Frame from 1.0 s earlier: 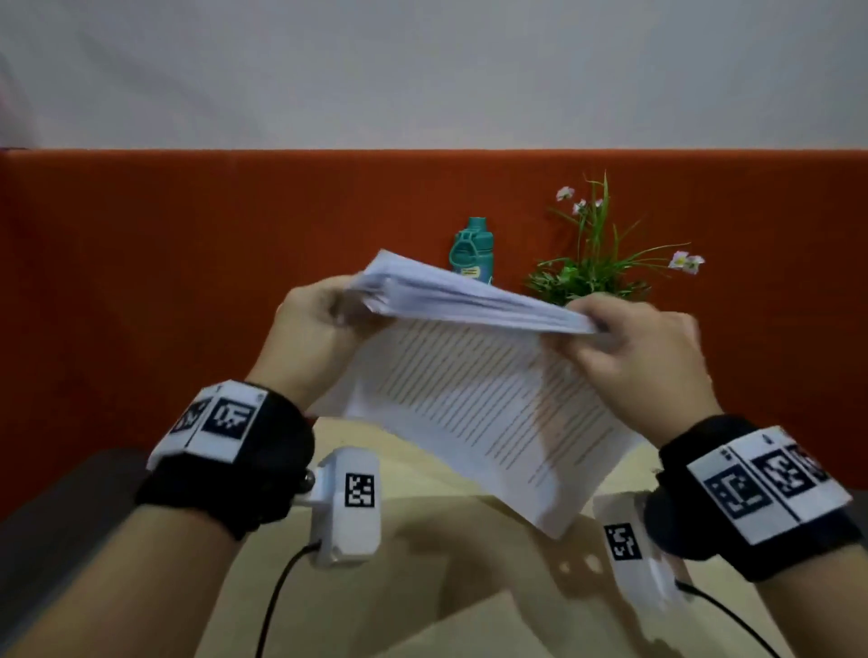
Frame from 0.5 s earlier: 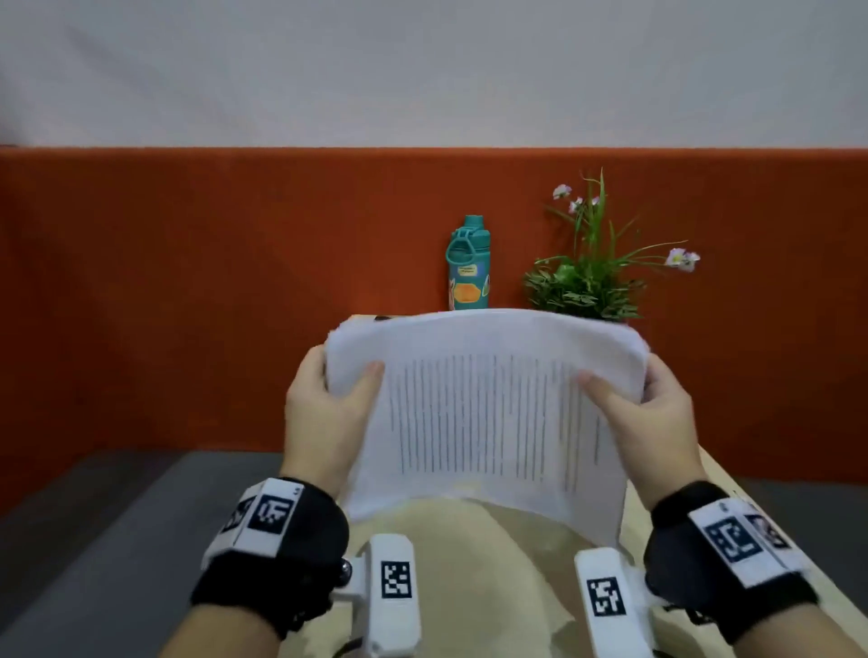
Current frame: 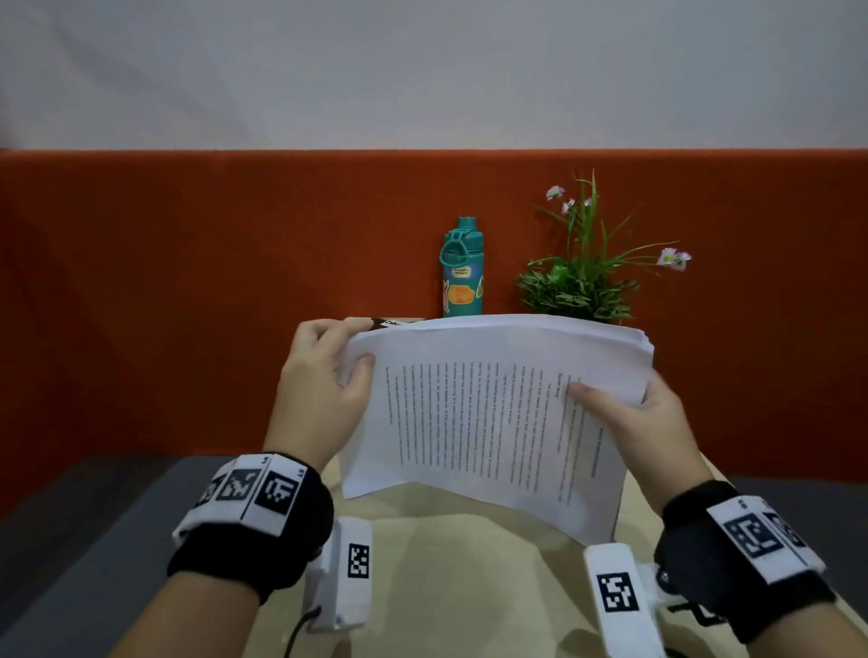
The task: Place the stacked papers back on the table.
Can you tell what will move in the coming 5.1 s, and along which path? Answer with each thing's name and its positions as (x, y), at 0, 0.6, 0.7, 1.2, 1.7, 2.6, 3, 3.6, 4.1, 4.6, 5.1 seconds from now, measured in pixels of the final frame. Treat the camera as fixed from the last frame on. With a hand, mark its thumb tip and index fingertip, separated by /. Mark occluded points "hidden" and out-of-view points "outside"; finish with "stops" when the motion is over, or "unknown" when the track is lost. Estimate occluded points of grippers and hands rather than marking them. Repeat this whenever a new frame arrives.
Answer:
stack of printed papers: (488, 414) (470, 332) (470, 335) (476, 372) (489, 375) (478, 378) (484, 372) (488, 368) (490, 369) (495, 357) (489, 379)
left hand: (369, 349)/(369, 316) (411, 300)/(406, 282) (396, 314)/(393, 296) (408, 311)/(343, 263) (404, 335)/(355, 291) (411, 283)/(375, 191) (435, 331)/(435, 312) (422, 338)/(420, 317) (410, 327)/(357, 287) (384, 355)/(391, 338) (382, 411)/(397, 392)
right hand: (575, 378)/(588, 353) (574, 282)/(622, 241) (584, 282)/(620, 255) (549, 298)/(562, 296) (572, 285)/(619, 271) (537, 277)/(521, 204) (441, 288)/(461, 174) (547, 341)/(562, 320) (559, 346)/(572, 329) (583, 336)/(568, 325) (573, 373)/(552, 361)

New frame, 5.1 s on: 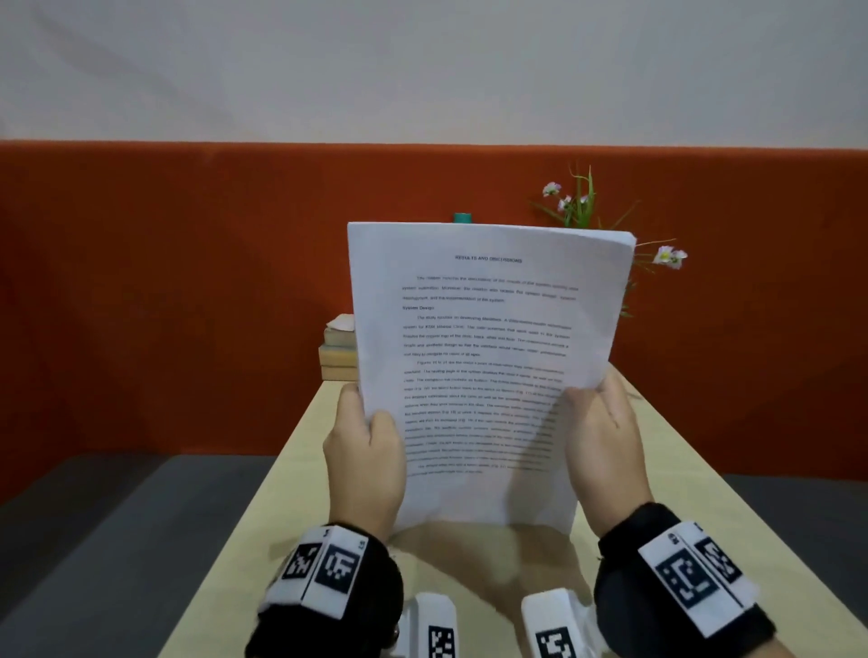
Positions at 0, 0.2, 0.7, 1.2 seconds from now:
stack of printed papers: (486, 377) (485, 374) (570, 429) (624, 506)
left hand: (375, 409)/(391, 390) (379, 419)/(390, 393) (479, 478)/(483, 408) (553, 536)/(550, 528)
right hand: (570, 371)/(549, 358) (569, 371)/(549, 360) (674, 475)/(656, 465) (751, 541)/(739, 530)

